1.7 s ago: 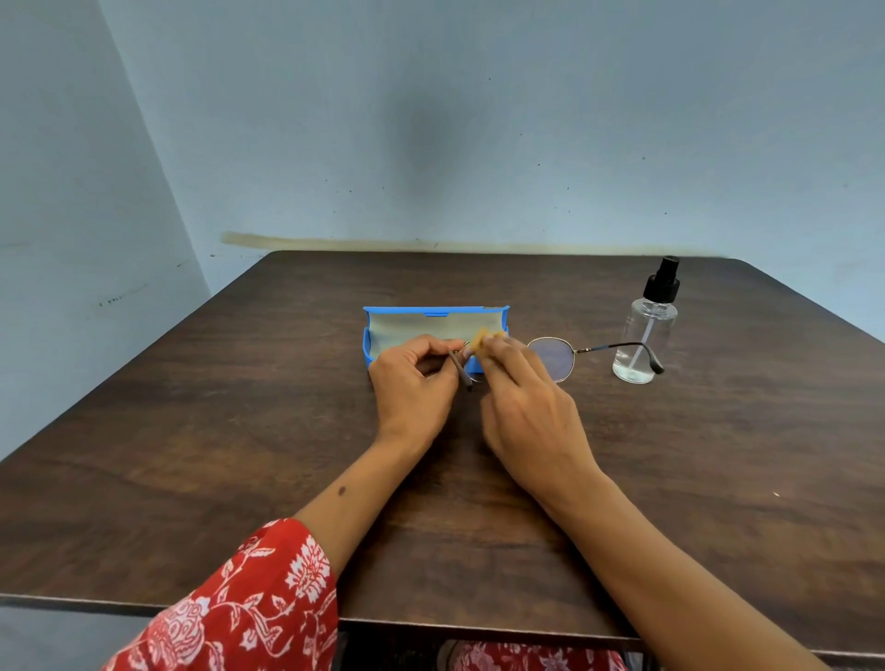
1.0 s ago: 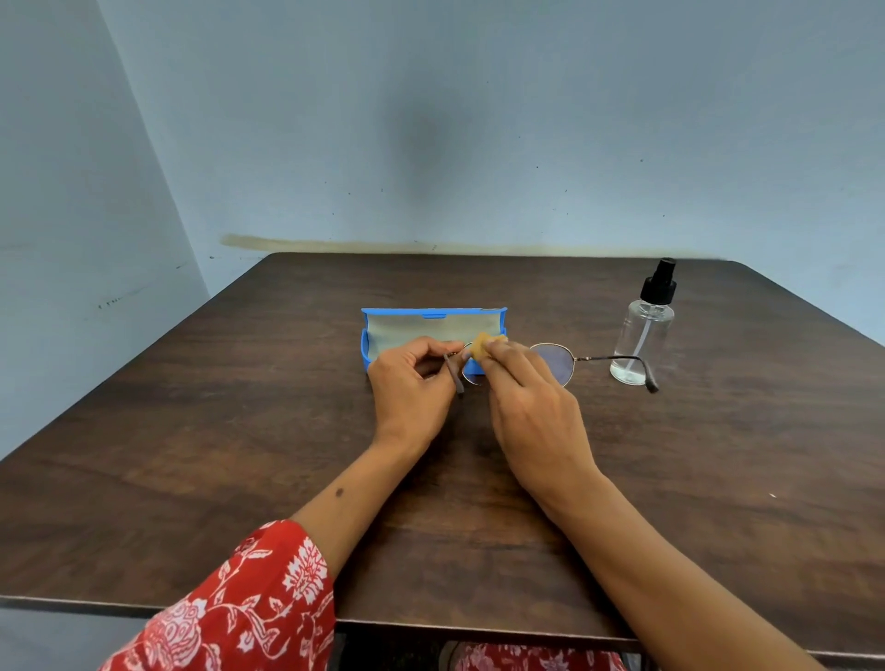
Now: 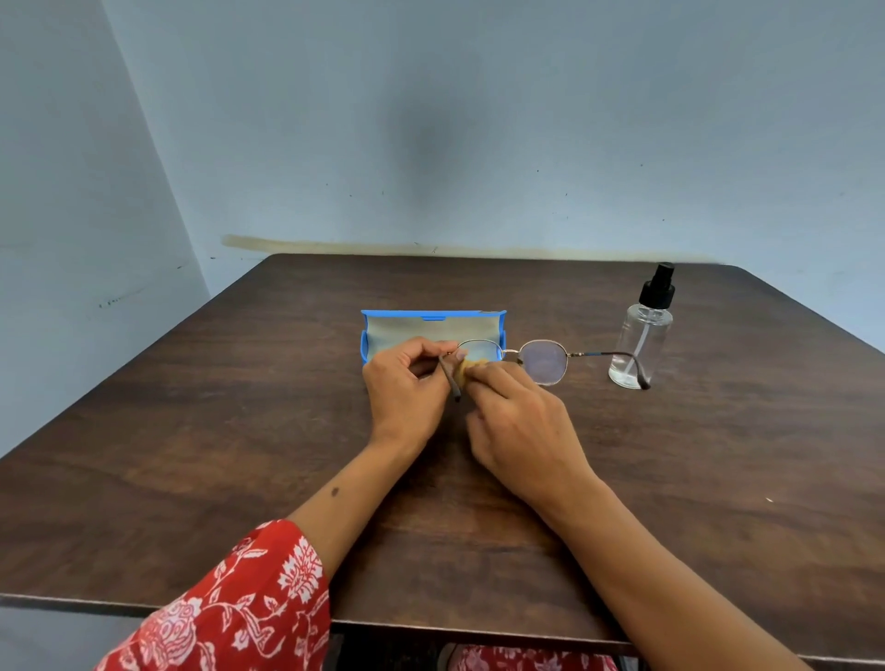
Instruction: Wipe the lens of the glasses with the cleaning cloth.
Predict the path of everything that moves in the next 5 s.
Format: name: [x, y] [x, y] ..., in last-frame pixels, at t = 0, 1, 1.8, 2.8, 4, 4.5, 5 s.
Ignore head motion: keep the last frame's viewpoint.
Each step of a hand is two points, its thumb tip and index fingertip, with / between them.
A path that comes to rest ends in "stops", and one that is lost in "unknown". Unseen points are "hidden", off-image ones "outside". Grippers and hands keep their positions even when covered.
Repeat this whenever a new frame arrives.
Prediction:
yellow cleaning cloth: [465, 371] [475, 354] [481, 345] [467, 367] [480, 344] [471, 362] [476, 351]
right hand: [486, 400]/[469, 385] [494, 401]/[479, 369] [499, 384]/[488, 357] [489, 402]/[473, 372] [504, 383]/[490, 352] [491, 392]/[475, 368] [494, 391]/[477, 363]

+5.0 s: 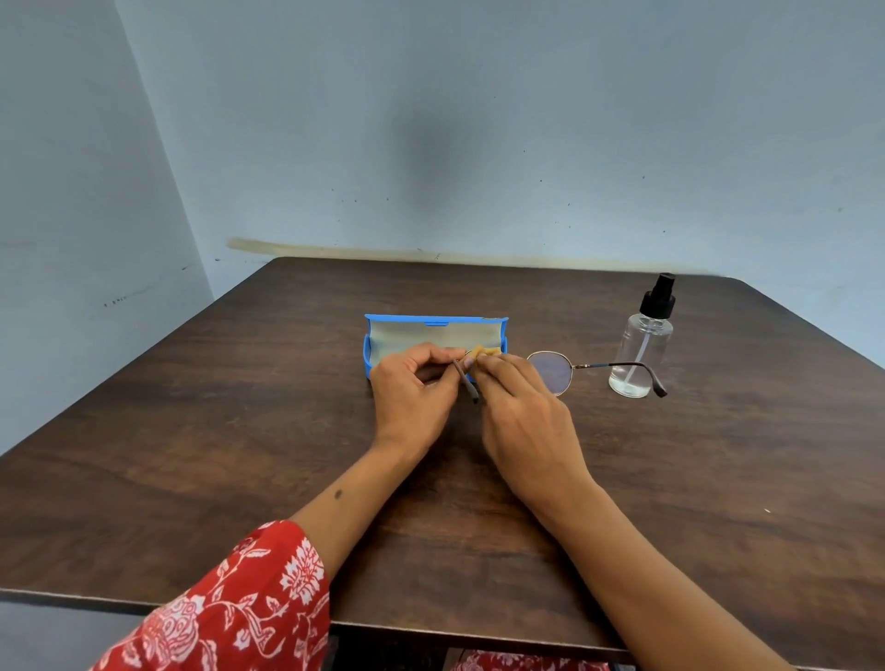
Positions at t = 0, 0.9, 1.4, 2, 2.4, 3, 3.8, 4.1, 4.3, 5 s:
metal-framed glasses: [523, 362] [492, 338] [503, 347] [488, 337] [487, 340] [486, 339] [490, 343] [492, 344] [488, 343] [485, 343]
yellow cleaning cloth: [478, 356] [562, 356] [562, 368] [569, 352] [520, 342] [526, 341] [528, 342] [525, 345] [518, 348] [513, 353]
left hand: [465, 361]/[461, 350] [441, 341]/[435, 334] [453, 352]/[454, 342] [440, 346]/[438, 338] [441, 347]/[438, 337] [437, 345]/[433, 336] [440, 347]/[437, 336] [443, 348]/[437, 337] [441, 346]/[434, 337] [437, 343]/[432, 337]
right hand: [495, 395]/[479, 368] [574, 373]/[563, 356] [568, 368]/[558, 349] [564, 365]/[569, 344] [532, 363]/[528, 341] [530, 370]/[526, 348] [531, 371]/[527, 351] [528, 371]/[523, 353] [522, 376]/[518, 358] [520, 381]/[513, 365]

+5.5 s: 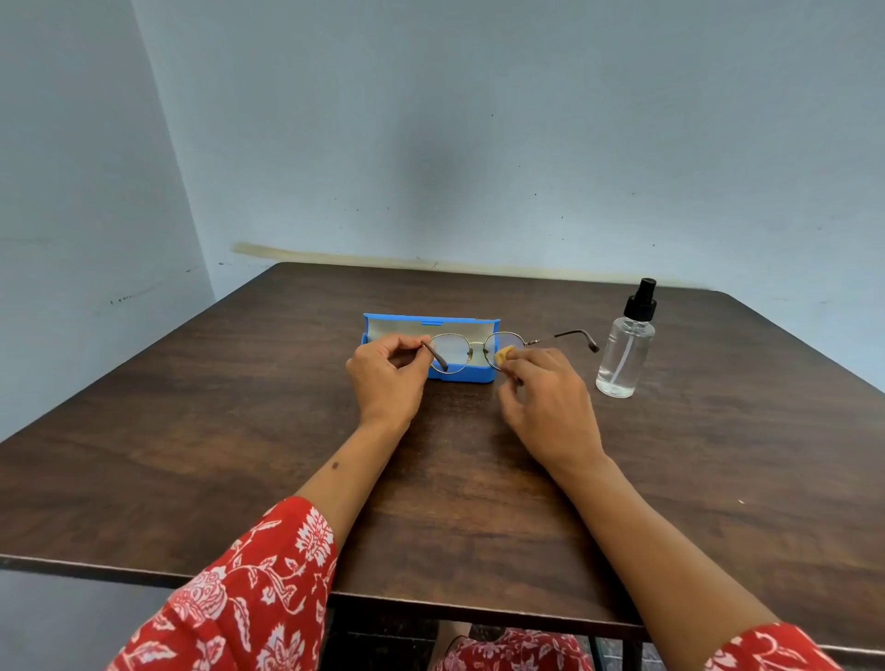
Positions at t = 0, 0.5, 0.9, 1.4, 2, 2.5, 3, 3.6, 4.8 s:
yellow cleaning cloth: [503, 356] [515, 355] [522, 348] [504, 354] [495, 357] [520, 351] [510, 356] [518, 356] [507, 358]

